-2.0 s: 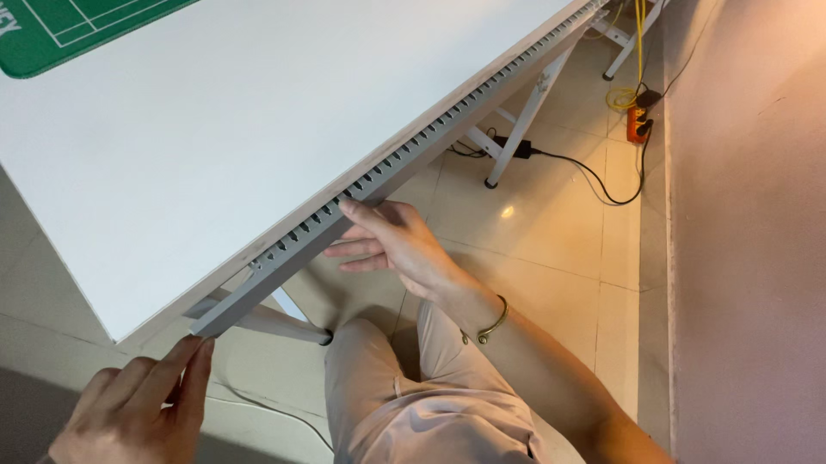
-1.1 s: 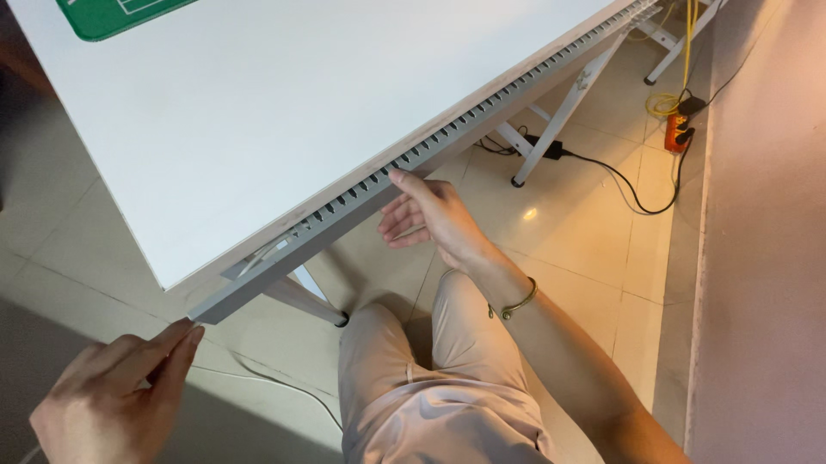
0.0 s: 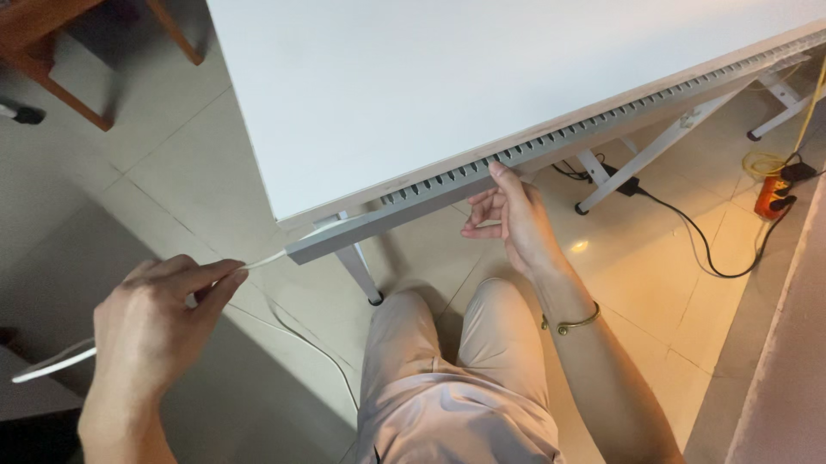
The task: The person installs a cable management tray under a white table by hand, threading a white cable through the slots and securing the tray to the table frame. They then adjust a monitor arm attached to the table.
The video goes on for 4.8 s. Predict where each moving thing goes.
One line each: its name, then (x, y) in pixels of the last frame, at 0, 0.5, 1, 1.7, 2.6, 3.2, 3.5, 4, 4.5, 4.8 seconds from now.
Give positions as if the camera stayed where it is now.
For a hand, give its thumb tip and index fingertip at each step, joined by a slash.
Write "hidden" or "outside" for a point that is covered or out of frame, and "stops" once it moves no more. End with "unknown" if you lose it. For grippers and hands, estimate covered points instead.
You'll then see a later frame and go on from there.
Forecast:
long grey cable duct cover strip: (536, 160) (399, 217) (240, 264) (232, 263) (259, 346) (249, 291) (273, 280) (225, 318) stops
white network cable: (45, 369) (138, 463) (162, 396) (209, 339) (259, 402) outside outside outside (100, 314) (193, 264)
left hand: (235, 279)/(230, 276) (263, 385)/(260, 380) (350, 334)/(347, 328) (369, 294)/(369, 288) (392, 349)/(394, 343) (286, 432)/(284, 431) (275, 435)/(275, 432) (224, 408)/(214, 400) (334, 255)/(327, 257) (385, 215)/(384, 209)
right hand: (500, 165)/(477, 198) (348, 230)/(342, 255) (360, 268)/(345, 264) (522, 152)/(500, 183) (327, 278)/(333, 287) (370, 288)/(361, 304) (344, 300)/(338, 323) (415, 277)/(400, 277) (497, 209)/(489, 199) (539, 157)/(525, 159)

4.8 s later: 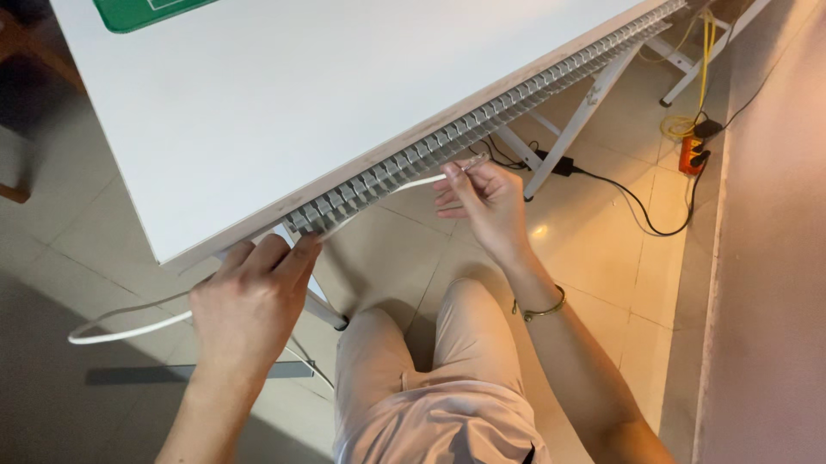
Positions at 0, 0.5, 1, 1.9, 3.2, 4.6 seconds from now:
white network cable: (103, 338) (302, 244) (307, 254) (356, 219) (360, 234) (354, 239)
left hand: (307, 250)/(305, 245) (304, 253)/(283, 245) (337, 276)/(331, 269) (536, 131)/(563, 96) (539, 122)/(550, 102) (547, 131)/(571, 94)
right hand: (453, 168)/(444, 171) (558, 117)/(546, 123) (581, 88)/(571, 96) (587, 99)/(587, 95) (574, 112)/(583, 94) (600, 72)/(603, 68)

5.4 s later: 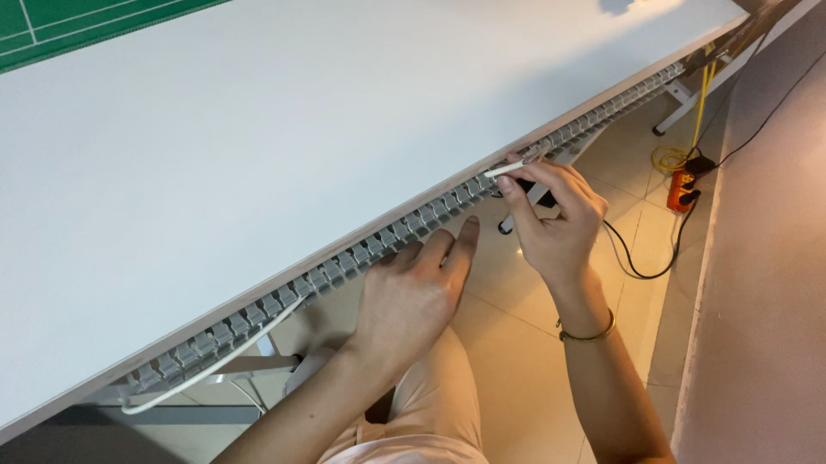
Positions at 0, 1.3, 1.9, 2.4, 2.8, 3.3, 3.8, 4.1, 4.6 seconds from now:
white network cable: (174, 389) (164, 398) (164, 403) (174, 397) (160, 382) (164, 387) (166, 382) (201, 364) (119, 393)
left hand: (446, 272)/(466, 224) (473, 259)/(467, 208) (455, 256)/(471, 188) (491, 268)/(481, 210) (480, 239)/(474, 189) (480, 236)/(469, 201) (495, 250)/(485, 196) (496, 251)/(483, 197) (499, 246)/(488, 185)
right hand: (505, 178)/(515, 165) (501, 176)/(510, 161) (499, 183)/(499, 176) (509, 190)/(504, 177) (500, 177)/(498, 164) (495, 187)/(497, 172) (513, 191)/(512, 177) (548, 165)/(546, 164) (513, 201)/(510, 198)

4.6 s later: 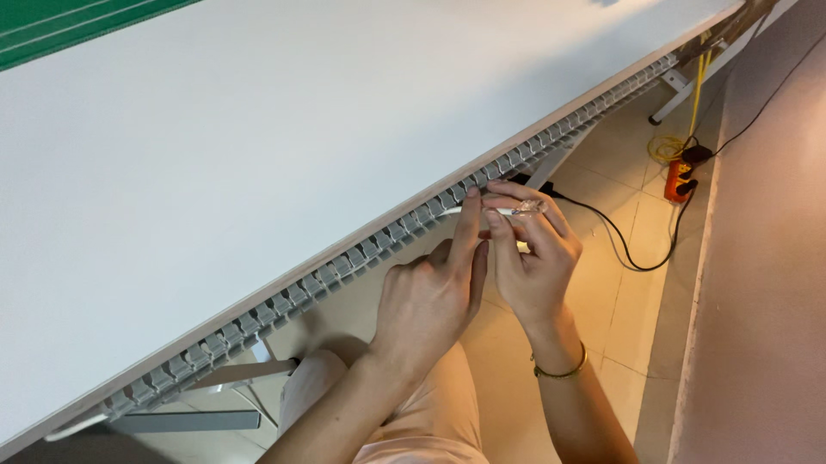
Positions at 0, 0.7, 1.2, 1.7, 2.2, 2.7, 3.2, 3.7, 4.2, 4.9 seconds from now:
white network cable: (84, 424) (167, 375) (164, 385) (223, 344) (204, 357) (212, 354) (213, 341) (267, 314) (204, 345) (156, 384)
left hand: (480, 253)/(466, 192) (486, 252)/(450, 197) (427, 275)/(425, 240) (334, 307)/(347, 298) (341, 287)/(357, 275) (373, 275)/(391, 254) (379, 280)/(389, 250) (255, 343)/(244, 332) (150, 382)/(130, 387) (118, 399)/(122, 390)
right hand: (493, 207)/(489, 204) (509, 175)/(502, 169) (523, 173)/(515, 171) (509, 194)/(519, 184) (473, 211)/(490, 177) (478, 185)/(489, 172) (474, 176)/(484, 164) (482, 168)/(491, 159) (480, 177)/(485, 170) (490, 163)/(492, 164)

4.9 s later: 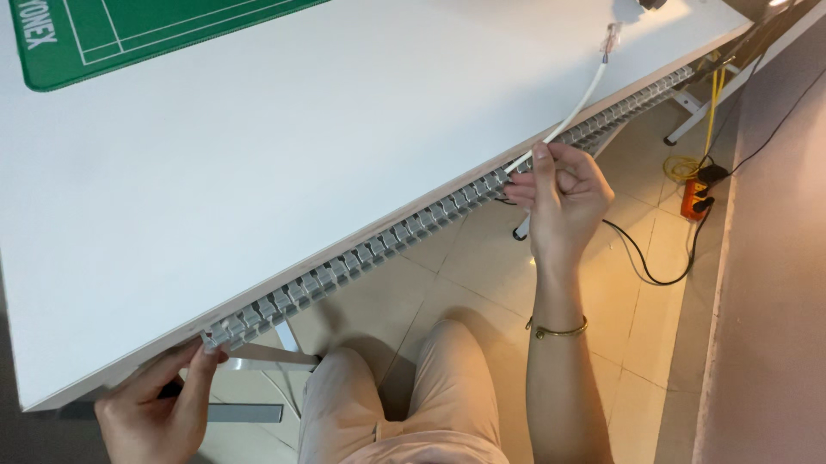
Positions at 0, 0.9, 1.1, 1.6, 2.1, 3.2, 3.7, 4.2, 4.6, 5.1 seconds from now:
long grey cable duct cover strip: (219, 412) (219, 412) (219, 412) (219, 412) (219, 412) (219, 412) (67, 432) (87, 401) outside outside
white network cable: (222, 345) (208, 331) (210, 334) (216, 338) (218, 345) (240, 312) stops
left hand: (199, 349)/(200, 343) (203, 344)/(189, 340) (212, 344)/(194, 342) (209, 345)/(196, 345) (214, 364)/(211, 362) (247, 431)/(256, 440) (267, 400)/(268, 385) (269, 393)/(272, 377) outside/(163, 445) outside
right hand: (541, 146)/(541, 148) (549, 136)/(556, 128) (573, 116)/(583, 107) (546, 144)/(595, 114) (544, 140)/(552, 142) (281, 442)/(283, 436) (261, 411)/(264, 404) (279, 406)/(280, 395) outside/(204, 440) (321, 406)/(318, 392)

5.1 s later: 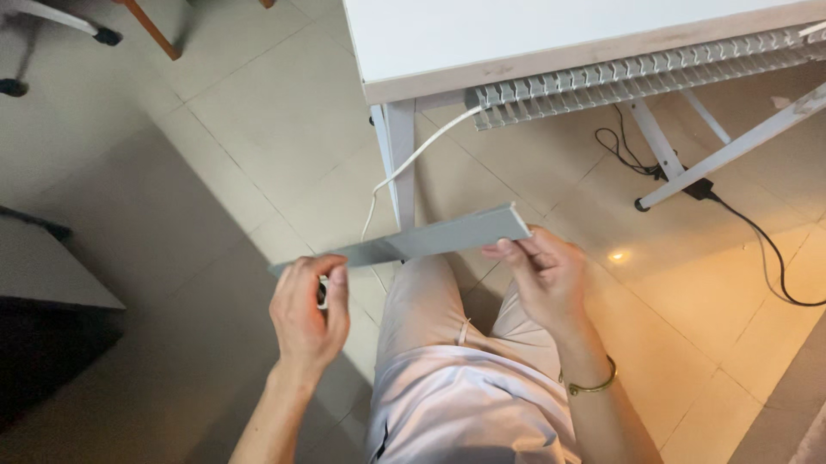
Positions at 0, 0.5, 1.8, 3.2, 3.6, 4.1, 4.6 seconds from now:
long grey cable duct cover strip: (381, 250) (383, 230) (254, 147) (278, 122) (286, 112) (303, 107) (328, 105)
left hand: (343, 270)/(340, 261) (402, 255)/(384, 205) (270, 169)/(284, 144) (286, 145)/(294, 118) (287, 145)/(298, 126) (298, 150)/(317, 128) (310, 147)/(327, 119)
right hand: (504, 243)/(497, 234) (523, 218)/(508, 207) (487, 160)/(475, 141) (496, 150)/(476, 142) (527, 106)/(489, 151) (522, 106)/(502, 161) (541, 100)/(508, 152)

